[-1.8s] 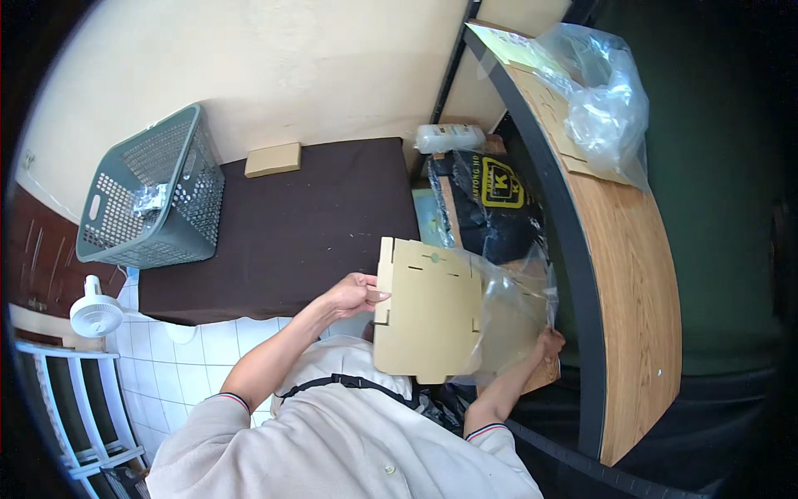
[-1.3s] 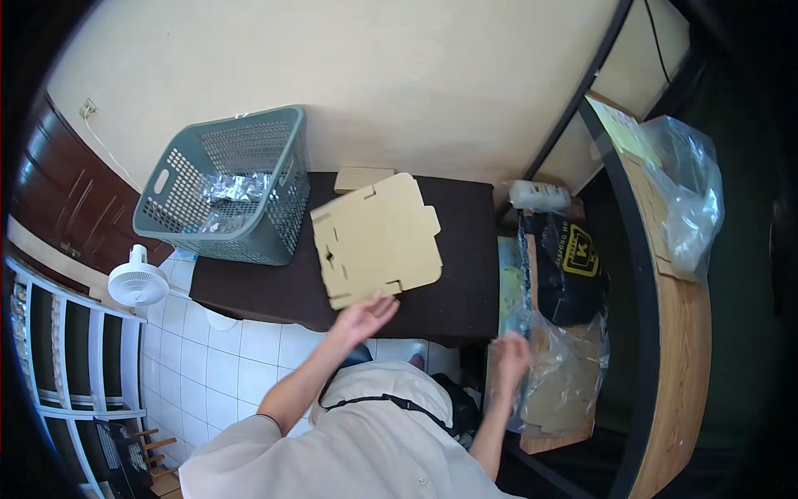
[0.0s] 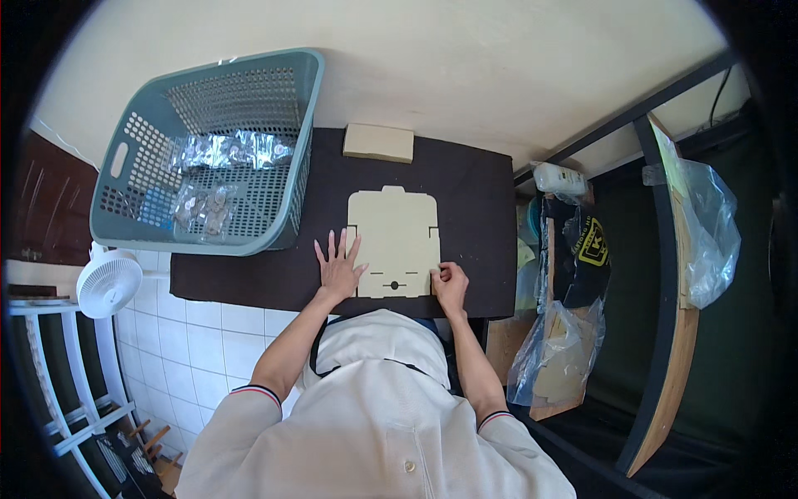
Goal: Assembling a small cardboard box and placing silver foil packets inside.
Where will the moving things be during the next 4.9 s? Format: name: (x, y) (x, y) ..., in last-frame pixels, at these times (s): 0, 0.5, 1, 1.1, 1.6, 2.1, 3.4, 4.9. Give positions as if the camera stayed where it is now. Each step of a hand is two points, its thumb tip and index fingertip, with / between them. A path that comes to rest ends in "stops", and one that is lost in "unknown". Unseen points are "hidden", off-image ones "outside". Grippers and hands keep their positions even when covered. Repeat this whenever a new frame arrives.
flat die-cut cardboard box blank: (393, 243) (392, 247) (392, 248) (391, 248) (391, 246) (399, 242) (400, 243) (383, 261)
right hand: (435, 271)/(442, 268) (431, 277)/(435, 277) (430, 263)/(433, 263) (430, 254)/(432, 255) (435, 263)/(436, 263) (373, 278)/(376, 278) (421, 277)/(423, 277) (426, 300)/(429, 299)

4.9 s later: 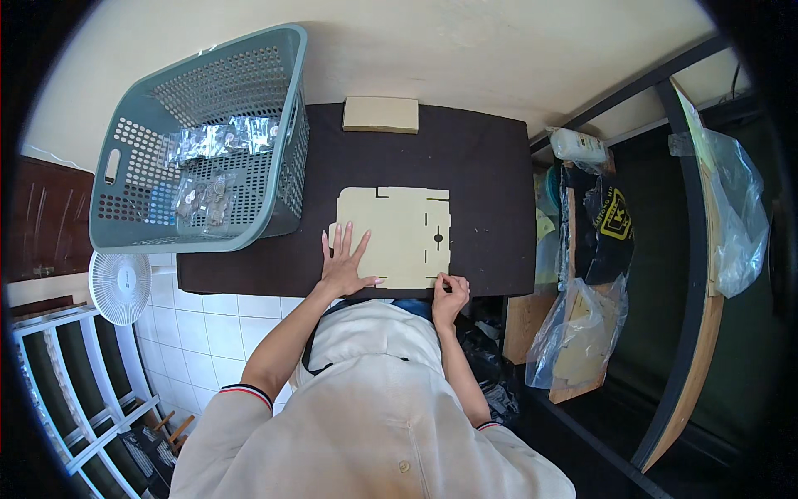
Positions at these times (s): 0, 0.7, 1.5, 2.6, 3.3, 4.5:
right hand: (440, 277)/(443, 276) (441, 258)/(443, 259) (440, 226)/(443, 228) (435, 268)/(438, 269) (429, 268)/(432, 269) (432, 213)/(435, 215)

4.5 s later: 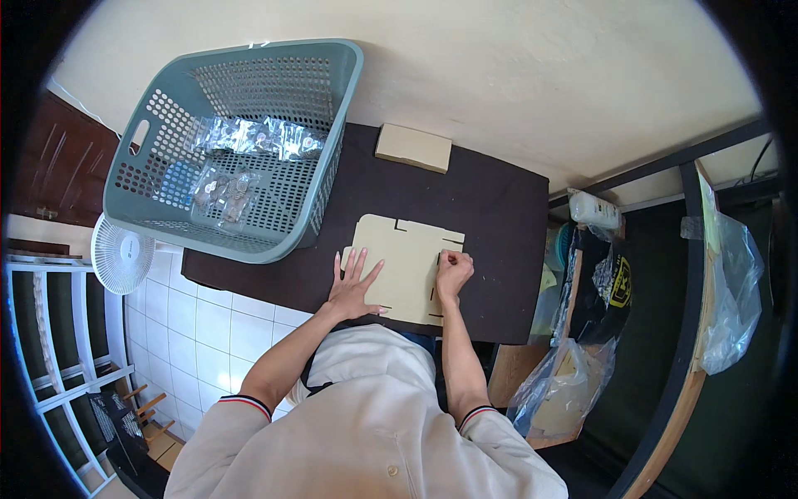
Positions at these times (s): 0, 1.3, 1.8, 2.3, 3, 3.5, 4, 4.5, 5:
flat die-cut cardboard box blank: (404, 268) (401, 266) (415, 261) (429, 259) (404, 274) stops
right hand: (444, 253)/(446, 254) (452, 300)/(466, 297) (445, 304)/(460, 301) (480, 250)/(479, 248) (457, 271)/(462, 270) (449, 270)/(452, 268) (446, 264)/(448, 263) (444, 254)/(446, 254) (457, 228)/(460, 229)

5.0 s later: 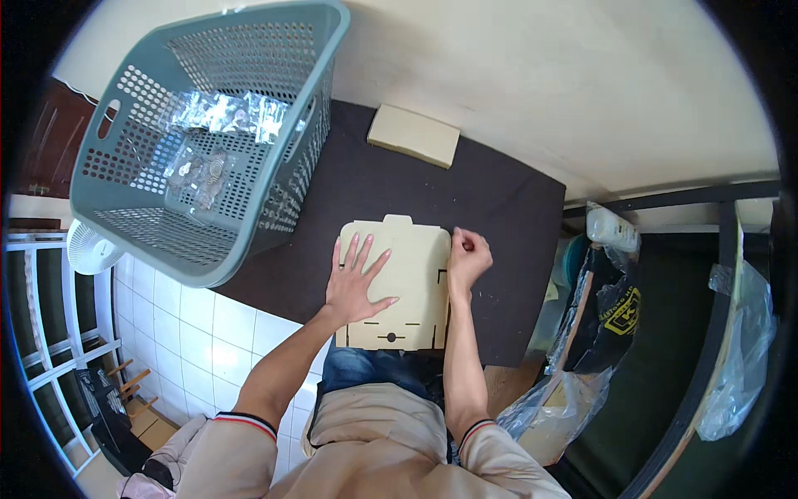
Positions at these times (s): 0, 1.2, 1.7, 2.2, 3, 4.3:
flat die-cut cardboard box blank: (394, 284) (392, 278) (391, 275) (393, 274) (434, 263) (423, 262)
left hand: (394, 299)/(387, 251) (348, 264)/(352, 250) (351, 235)/(353, 223) (355, 292)/(323, 273) (407, 276)/(393, 245) (399, 306)/(387, 254)
right hand: (457, 233)/(459, 234) (425, 287)/(432, 261) unknown

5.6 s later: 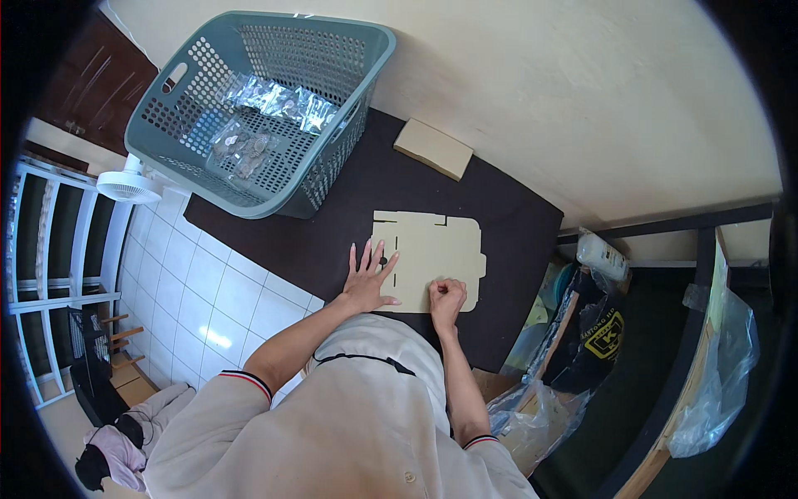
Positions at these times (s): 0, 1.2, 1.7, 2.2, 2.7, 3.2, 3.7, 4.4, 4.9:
right hand: (434, 283)/(437, 287) (448, 296)/(451, 298) (445, 301)/(449, 303) (445, 300)/(449, 302) (445, 276)/(448, 278) (448, 236)/(449, 238) (483, 252)/(485, 252) (479, 276)/(481, 278) (482, 255)/(486, 255)

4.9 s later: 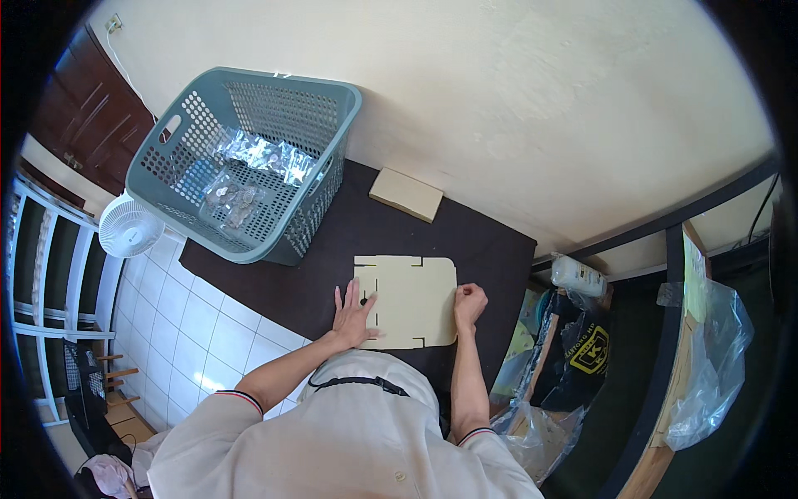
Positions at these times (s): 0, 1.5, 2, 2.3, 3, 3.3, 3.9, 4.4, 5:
flat die-cut cardboard box blank: (405, 302) (417, 265) (411, 295) (413, 297) (415, 302) (413, 297) (424, 290) (419, 293) (417, 295)
left hand: (379, 330)/(369, 290) (383, 281)/(377, 277) (376, 301)/(361, 301) (379, 300)/(371, 300) (377, 346)/(385, 330) (376, 341)/(387, 327) (381, 327)/(391, 309) (386, 325)/(383, 321) (386, 311)/(391, 297)
right hand: (460, 289)/(464, 288) (448, 322)/(449, 320) (442, 323)/(460, 321) (438, 321)/(447, 320) (423, 355)/(434, 337) (415, 356)/(423, 333) (417, 349)/(421, 330) (431, 337)/(432, 334) (433, 325)/(444, 317)

